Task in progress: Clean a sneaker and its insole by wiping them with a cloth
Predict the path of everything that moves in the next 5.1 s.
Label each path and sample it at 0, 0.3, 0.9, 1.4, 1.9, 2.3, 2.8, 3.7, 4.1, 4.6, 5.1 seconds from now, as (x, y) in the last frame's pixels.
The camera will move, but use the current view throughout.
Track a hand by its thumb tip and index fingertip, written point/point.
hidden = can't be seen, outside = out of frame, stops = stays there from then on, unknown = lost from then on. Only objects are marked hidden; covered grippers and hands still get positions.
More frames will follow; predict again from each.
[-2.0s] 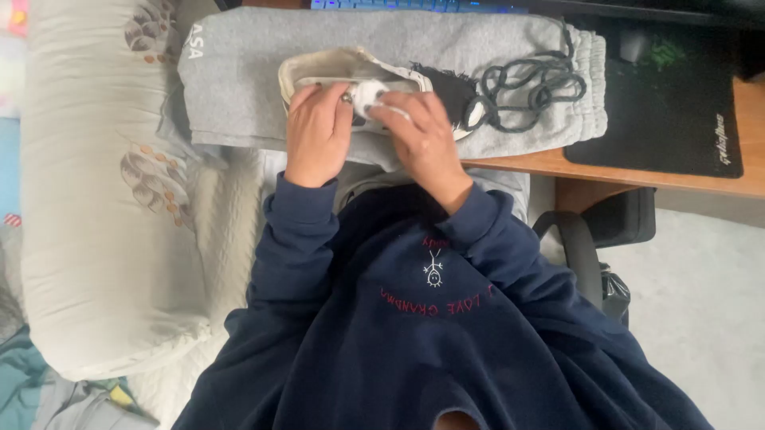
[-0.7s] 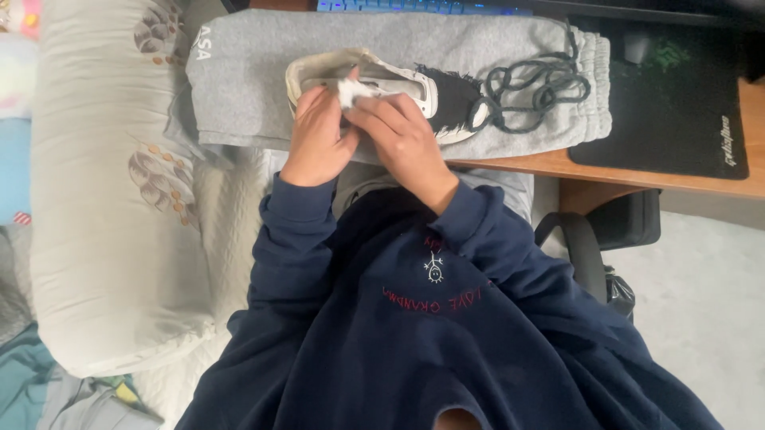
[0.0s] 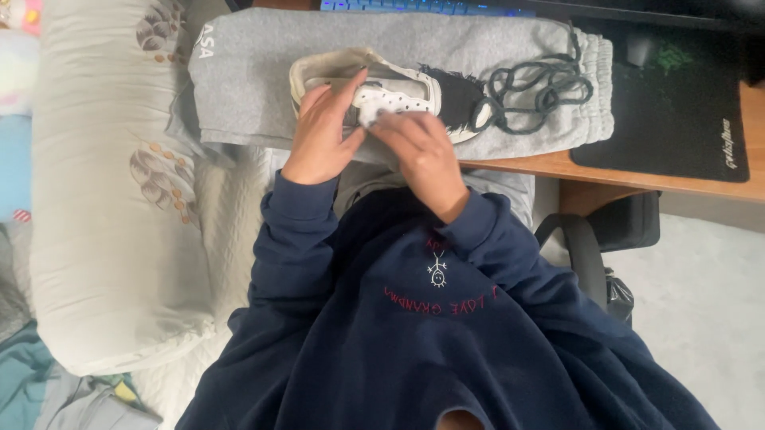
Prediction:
black and white sneaker: (392, 96) (391, 93) (387, 94) (389, 108) (388, 112) (390, 110) (385, 111) (386, 110) (381, 109) (387, 107) (388, 104)
small white cloth: (372, 112) (365, 104) (403, 127) (409, 85) (399, 97) (409, 117) (372, 86) (366, 107) (360, 92) (407, 105) (362, 118)
left hand: (363, 125)/(366, 70) (358, 128)/(370, 78) (365, 133)/(370, 105) (365, 152)/(368, 146) (366, 155)/(369, 147) (358, 158)/(370, 144) (354, 158)/(368, 143) (369, 161)/(368, 146) (379, 161)/(366, 141) (381, 155)/(369, 141) (380, 148)/(365, 132)
right hand: (381, 141)/(373, 122) (372, 141)/(362, 117) (424, 134)/(402, 125) (438, 86)/(414, 78) (430, 112)/(404, 102) (439, 133)/(415, 115) (399, 88)/(376, 67) (392, 113)/(370, 111) (388, 98)/(362, 90) (426, 128)/(403, 115) (385, 134)/(367, 130)

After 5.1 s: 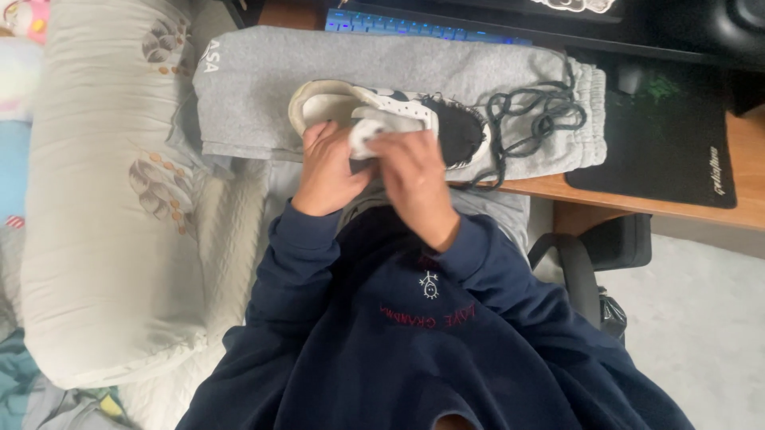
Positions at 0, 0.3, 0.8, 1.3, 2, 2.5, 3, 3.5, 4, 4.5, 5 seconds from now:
small white cloth: (365, 137) (371, 132) (413, 118) (406, 120) (342, 131) (352, 131) (400, 87) (388, 91) (388, 107) (367, 97) (347, 110)
left hand: (381, 166)/(366, 149) (381, 163)/(365, 148) (385, 165)/(368, 148) (384, 163)/(369, 144) (369, 141)/(366, 128) (374, 156)/(363, 140) (379, 163)/(367, 151) stops
right hand: (387, 153)/(370, 148) (389, 151)/(368, 147) (427, 139)/(407, 131) (421, 144)/(402, 137) (354, 155)/(342, 154) (374, 152)/(355, 152) (426, 108)/(409, 89) (414, 111)/(394, 93) (412, 118)/(399, 108) (403, 112)/(381, 98) (371, 122)/(350, 116)

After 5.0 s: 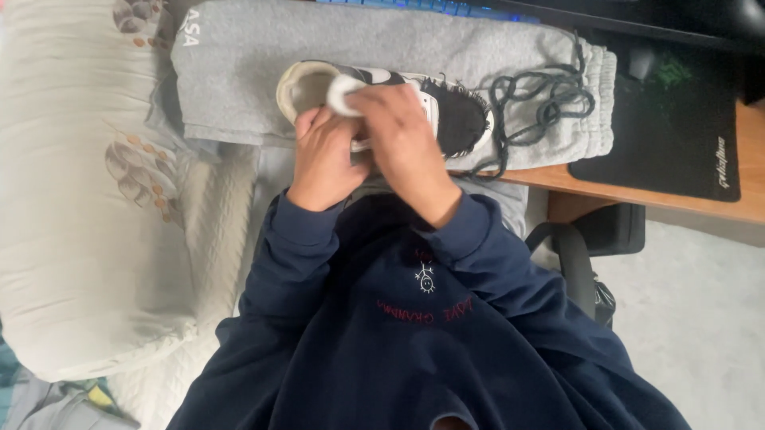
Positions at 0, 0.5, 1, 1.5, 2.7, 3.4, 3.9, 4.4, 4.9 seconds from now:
black and white sneaker: (385, 112) (386, 108) (396, 100) (394, 105) (392, 103) (393, 107) (394, 104) (393, 103) (377, 108)
small white cloth: (344, 96) (393, 105) (429, 83) (405, 77) (389, 58) (411, 67) (418, 62) (399, 94) (433, 127)
left hand: (372, 153)/(361, 144) (397, 177)/(384, 127) (405, 61)/(418, 34) (384, 92)/(387, 40) (388, 68)/(400, 85) (398, 106)/(401, 110) (397, 99)/(421, 86) (395, 78)/(401, 103) (403, 94)/(437, 46)
right hand: (370, 109)/(347, 103) (421, 111)/(397, 103) (443, 99)/(432, 77) (427, 100)/(408, 80) (410, 77)/(391, 49) (440, 77)/(409, 62) (440, 85)/(421, 53) (417, 110)/(404, 89) (442, 125)/(431, 106)

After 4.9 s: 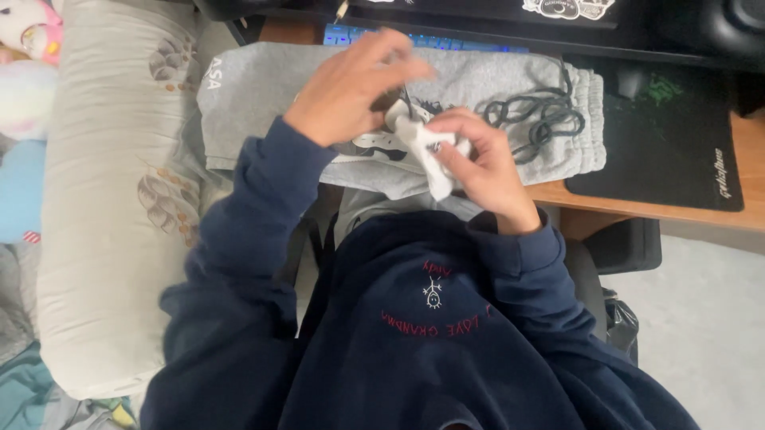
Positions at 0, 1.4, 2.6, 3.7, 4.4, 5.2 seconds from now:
black and white sneaker: (377, 134) (371, 129) (364, 121) (378, 124) stops
small white cloth: (428, 148) (429, 125) (429, 113) (708, 108) (655, 125) (457, 104)
left hand: (400, 120)/(428, 77) (338, 80)/(326, 51) (333, 86)/(321, 89) (389, 112)/(394, 91) (401, 118)/(385, 120) (387, 123)/(392, 102)
right hand: (436, 146)/(425, 129) (430, 124)/(423, 113) (430, 104)/(422, 104) (701, 124)/(698, 113) (646, 138)/(662, 114) (432, 102)/(442, 89)

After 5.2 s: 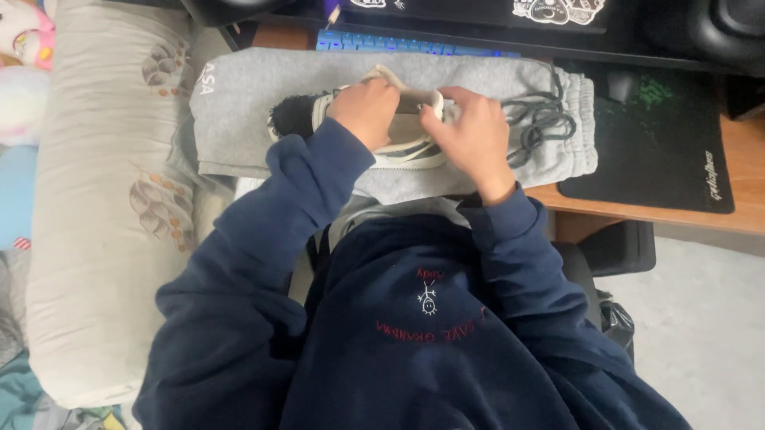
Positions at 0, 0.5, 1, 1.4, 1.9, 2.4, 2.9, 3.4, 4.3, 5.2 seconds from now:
black and white sneaker: (377, 134) (372, 134) (369, 131) (367, 131) (368, 130) (359, 136) (318, 134) (307, 125) stops
small white cloth: (449, 111) (445, 113) (446, 114) (446, 117) (446, 115) (421, 104) (393, 93) (459, 115) (412, 153) (370, 226)
cream insole: hidden hidden hidden hidden (406, 123) (394, 117) (306, 79) (329, 128) (381, 231) (374, 239)
left hand: (381, 129)/(386, 109) (387, 136)/(389, 112) (406, 137)/(390, 106) (406, 135)/(389, 110) (396, 127)/(383, 109) (393, 130)/(383, 115) (316, 52)/(303, 50) unknown
right hand: (425, 109)/(435, 97) (424, 113)/(431, 97) (429, 115)/(431, 96) (429, 119)/(432, 96) (433, 116)/(430, 97) (421, 108)/(421, 89) (377, 92)/(377, 75) (465, 117)/(467, 83) (406, 159)/(417, 139) (368, 232)/(370, 221)

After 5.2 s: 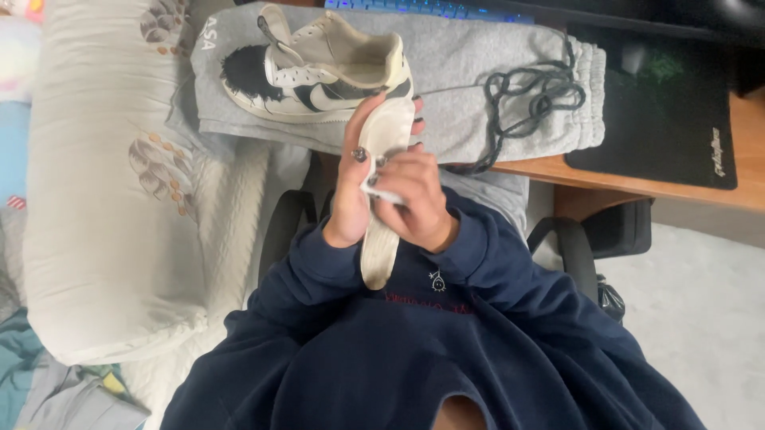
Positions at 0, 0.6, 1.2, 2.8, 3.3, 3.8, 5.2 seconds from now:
small white cloth: (379, 182) (401, 124) (404, 101) (407, 108) (378, 131) (340, 182) (399, 108)
cream insole: (384, 193) (392, 188) (402, 182) (409, 186) (378, 174) (365, 184) (398, 144)
left hand: (357, 149)/(376, 93) (383, 152)/(375, 96) (396, 162)/(369, 104) (393, 155)/(377, 103) (325, 144)/(364, 108) (311, 165)/(351, 112) (392, 160)/(380, 112)
right hand: (377, 188)/(380, 176) (396, 136)/(399, 123) (405, 105)/(401, 91) (414, 122)/(399, 120) (389, 154)/(374, 148) (362, 198)/(344, 208) (405, 127)/(396, 121)

